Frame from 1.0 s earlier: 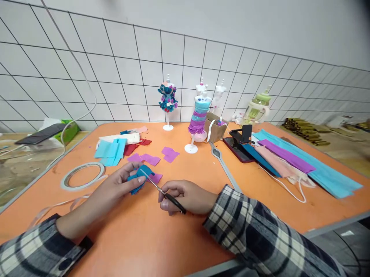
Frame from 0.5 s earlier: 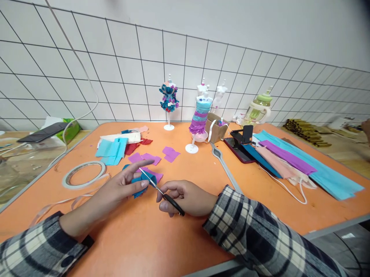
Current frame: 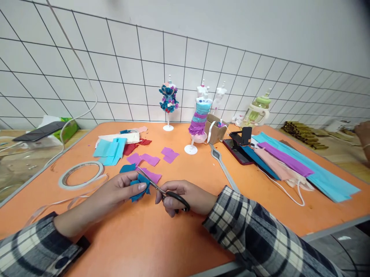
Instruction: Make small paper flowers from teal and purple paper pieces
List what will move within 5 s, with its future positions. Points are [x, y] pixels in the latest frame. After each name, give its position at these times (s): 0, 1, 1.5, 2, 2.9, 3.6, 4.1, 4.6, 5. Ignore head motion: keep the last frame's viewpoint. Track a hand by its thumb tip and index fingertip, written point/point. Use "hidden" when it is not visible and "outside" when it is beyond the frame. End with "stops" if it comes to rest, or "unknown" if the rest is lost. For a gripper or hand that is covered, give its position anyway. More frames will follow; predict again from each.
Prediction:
black-handled scissors: [165, 193] [162, 200] [162, 199] [165, 188] [166, 184] [166, 187] [180, 167] [184, 162] [164, 196]
teal paper strip: [140, 189] [141, 197] [142, 199] [139, 171] hidden [149, 200] [156, 188] [143, 175] [136, 174]
left hand: [148, 185]/[148, 189] [152, 198]/[143, 204] [152, 203]/[148, 206] [149, 177]/[145, 160] unknown
right hand: [159, 202]/[160, 202] [155, 219]/[157, 210] [153, 216]/[155, 213] [154, 205]/[158, 198] [156, 199]/[160, 194] [155, 205]/[157, 183] [164, 183]/[173, 169] [171, 169]/[175, 168] [150, 217]/[158, 206]

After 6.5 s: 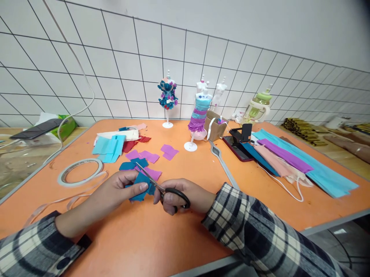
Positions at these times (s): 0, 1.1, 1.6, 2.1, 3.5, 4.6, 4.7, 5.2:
black-handled scissors: [164, 190] [163, 190] [167, 178] [167, 178] [168, 179] [182, 163] [182, 162] [166, 184]
teal paper strip: [142, 187] [145, 206] [135, 175] [135, 176] [149, 193] [157, 186] [157, 187] [133, 163]
left hand: [152, 185]/[148, 192] [156, 203]/[149, 211] [146, 175]/[142, 171] [144, 176]/[144, 168] [159, 188]/[161, 167] [160, 194]/[154, 207] [158, 195]/[155, 207] [141, 170]/[142, 159]
right hand: [159, 199]/[155, 204] [155, 206]/[151, 205] [159, 184]/[154, 188] [159, 185]/[156, 188] [152, 207]/[159, 182] [164, 178]/[173, 165] [165, 176]/[174, 164] [155, 198]/[161, 195]

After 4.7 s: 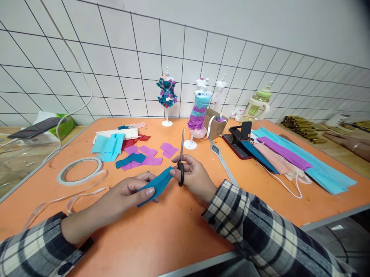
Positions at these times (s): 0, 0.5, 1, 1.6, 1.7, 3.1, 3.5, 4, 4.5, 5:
black-handled scissors: [181, 161] [166, 183] [163, 192] [163, 193] [163, 193] [159, 205] [158, 208] [158, 208] [158, 209] [169, 179]
teal paper strip: [156, 185] [133, 162] [142, 175] [139, 186] [139, 188] [131, 207] [131, 211] [131, 211] [131, 212] [141, 189]
left hand: [158, 193]/[154, 205] [140, 169]/[142, 157] [147, 179]/[151, 157] [148, 184]/[148, 191] [148, 187]/[152, 192] [145, 210]/[145, 215] [144, 214]/[146, 218] [144, 214]/[148, 218] [147, 215]/[151, 223] [151, 190]/[154, 191]
right hand: [165, 174]/[173, 163] [154, 196]/[160, 193] [152, 211]/[155, 202] [155, 206]/[156, 206] [155, 207]/[157, 206] [151, 229]/[152, 222] [150, 231]/[151, 223] [150, 230]/[154, 223] [152, 228]/[153, 225] [157, 198]/[164, 181]

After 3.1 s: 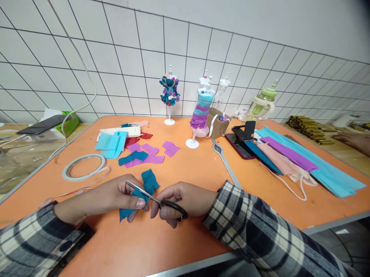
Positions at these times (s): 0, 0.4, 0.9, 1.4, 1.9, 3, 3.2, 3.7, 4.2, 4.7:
black-handled scissors: [161, 202] [159, 206] [160, 206] [160, 206] [171, 177] [191, 163] stops
teal paper strip: [133, 204] [133, 208] [133, 207] [133, 208] [143, 187] [135, 170] [136, 172] [148, 178] [123, 154] [141, 163]
small purple paper piece: [154, 159] [154, 159] [154, 159] [154, 159] [154, 159] [154, 159] [154, 159] [154, 159] [149, 160] [168, 181]
left hand: [147, 207]/[146, 212] [146, 211]/[147, 215] [146, 211]/[150, 215] [148, 213]/[152, 220] [153, 187]/[155, 188] [148, 166]/[134, 142] [148, 170]/[136, 142] [156, 178]/[147, 147] [130, 153]/[133, 153] [145, 167]/[141, 154]
right hand: [152, 226]/[153, 219] [152, 228]/[153, 220] [152, 227]/[155, 221] [153, 225]/[154, 222] [159, 195]/[165, 179] [198, 155]/[197, 155] [201, 161]/[198, 163] [153, 194]/[155, 181] [161, 171]/[156, 169] [154, 178]/[153, 172]

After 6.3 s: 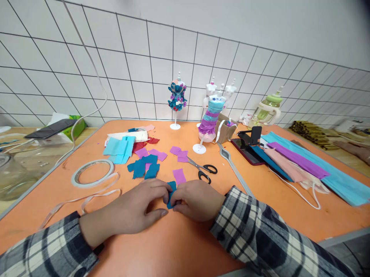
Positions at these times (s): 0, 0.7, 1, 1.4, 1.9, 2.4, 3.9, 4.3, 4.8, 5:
left hand: [162, 210]/[168, 207] [169, 204]/[171, 205] [166, 200]/[167, 208] [167, 202]/[170, 199] [166, 200]/[167, 203] [167, 200]/[168, 203] stops
right hand: [173, 208]/[170, 207] [172, 202]/[175, 206] [172, 202]/[172, 201] [174, 199]/[174, 203] [172, 198]/[175, 201] [173, 199]/[174, 201] [174, 197]/[174, 200] stops

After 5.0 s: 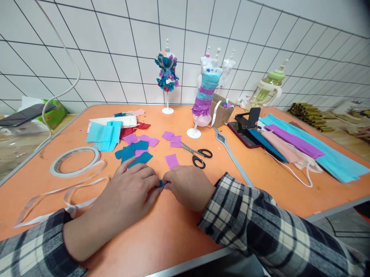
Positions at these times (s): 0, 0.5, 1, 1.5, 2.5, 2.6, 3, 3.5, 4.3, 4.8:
small teal paper piece: [162, 183] [163, 186] [181, 182] [170, 189] [170, 189] [170, 189] [170, 189] [170, 189] [170, 189] hidden
small purple paper piece: [172, 161] [172, 161] [172, 166] [170, 168] [171, 169] [172, 170] [173, 168] [172, 170] [171, 174] [172, 175]
left hand: [160, 186]/[157, 190] [162, 187]/[158, 191] [168, 185]/[176, 177] [165, 179]/[169, 183] [168, 186]/[168, 188] stops
right hand: [165, 182]/[167, 186] [166, 183]/[167, 187] [182, 176]/[182, 180] [174, 185]/[175, 189] [174, 184]/[174, 186] [174, 183]/[173, 183] [175, 182]/[173, 187] [175, 181]/[174, 185] stops

